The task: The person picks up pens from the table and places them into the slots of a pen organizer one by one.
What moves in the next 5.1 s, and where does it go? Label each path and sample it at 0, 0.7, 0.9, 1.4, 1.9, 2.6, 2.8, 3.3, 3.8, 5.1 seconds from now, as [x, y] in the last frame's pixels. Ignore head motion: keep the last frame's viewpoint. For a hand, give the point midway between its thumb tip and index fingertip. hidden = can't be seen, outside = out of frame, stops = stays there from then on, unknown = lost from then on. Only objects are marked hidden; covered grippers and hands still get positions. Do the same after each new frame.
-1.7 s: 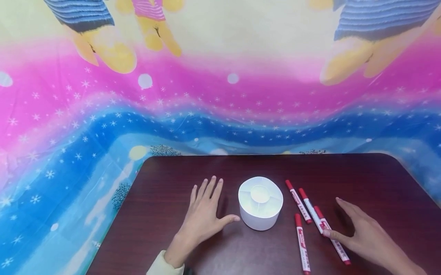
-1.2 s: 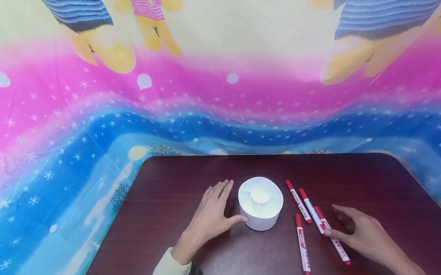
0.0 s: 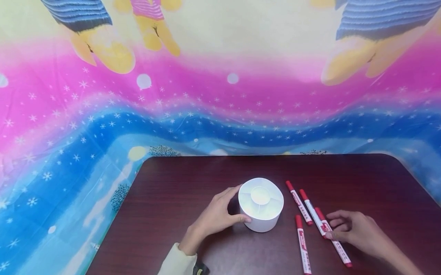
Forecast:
white marker with red cap: [333, 238] [334, 236] [335, 236] [335, 234] [326, 210] [302, 183] [296, 179] [288, 174] [286, 176] [282, 177]
right hand: [328, 227] [330, 227] [330, 227] [333, 225] [328, 201] [305, 175] [300, 173] [292, 169] [290, 170] [287, 172]

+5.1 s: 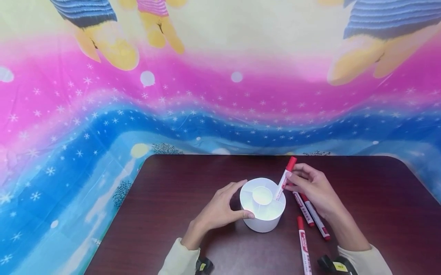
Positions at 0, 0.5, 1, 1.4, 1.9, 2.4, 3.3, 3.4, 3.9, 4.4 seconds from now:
white marker with red cap: [285, 178] [284, 178] [280, 181] [274, 183] [249, 181] stops
right hand: [290, 172] [289, 174] [283, 175] [280, 177] [286, 175] [304, 180] [318, 191] [318, 192] [319, 194] [315, 198]

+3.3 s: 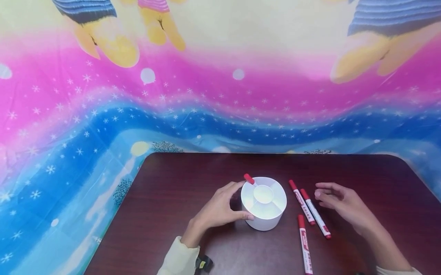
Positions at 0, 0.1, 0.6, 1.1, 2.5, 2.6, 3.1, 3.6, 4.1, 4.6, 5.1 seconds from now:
white marker with red cap: [316, 213] [316, 213] [316, 213] [316, 213] [319, 207] [319, 207] [317, 205] [317, 204] [316, 201] [311, 196] [306, 191]
right hand: [319, 190] [319, 191] [320, 193] [316, 197] [320, 201] [319, 201] [318, 198] [318, 197] [318, 194] [313, 189] [309, 183]

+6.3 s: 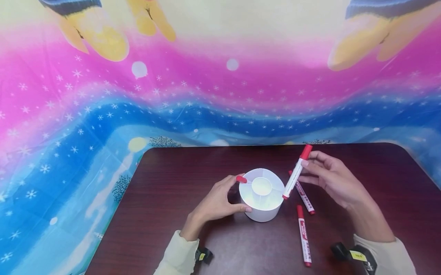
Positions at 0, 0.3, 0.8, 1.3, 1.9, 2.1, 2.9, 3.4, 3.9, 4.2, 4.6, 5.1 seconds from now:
white marker with red cap: [297, 172] [295, 168] [292, 164] [292, 165] [291, 166] [291, 166] [287, 168] [284, 168] [279, 170] [273, 172] [249, 174] [249, 174]
right hand: [304, 163] [301, 160] [299, 157] [299, 158] [298, 159] [298, 159] [293, 161] [289, 161] [283, 162] [284, 163] [291, 160] [298, 163]

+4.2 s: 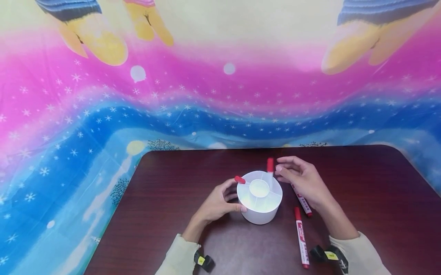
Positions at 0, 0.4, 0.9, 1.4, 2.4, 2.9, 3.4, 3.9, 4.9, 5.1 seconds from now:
white marker with red cap: [270, 173] [243, 177] stops
white marker with red cap: [302, 201] [302, 201] [302, 201] [302, 201] [302, 201] [302, 201] [302, 201] [298, 195] [301, 176] [300, 173]
right hand: [280, 164] [288, 161] [295, 165] [303, 168] [308, 176] [306, 178] [300, 183] [297, 189] [306, 170] [304, 167]

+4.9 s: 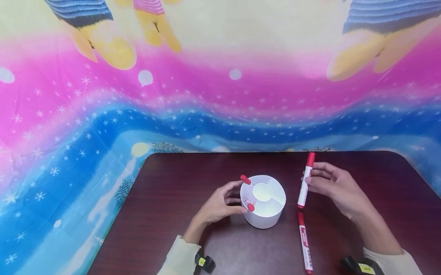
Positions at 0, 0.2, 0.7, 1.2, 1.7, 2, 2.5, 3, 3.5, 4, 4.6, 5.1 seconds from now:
white marker with red cap: [306, 180] [304, 177] [298, 174] [292, 176] [289, 177] [286, 178] [285, 178] [282, 178] [255, 178] stops
right hand: [310, 174] [308, 171] [301, 167] [296, 170] [293, 172] [290, 174] [288, 173] [287, 174] [286, 174] [290, 173] [300, 180] [314, 199]

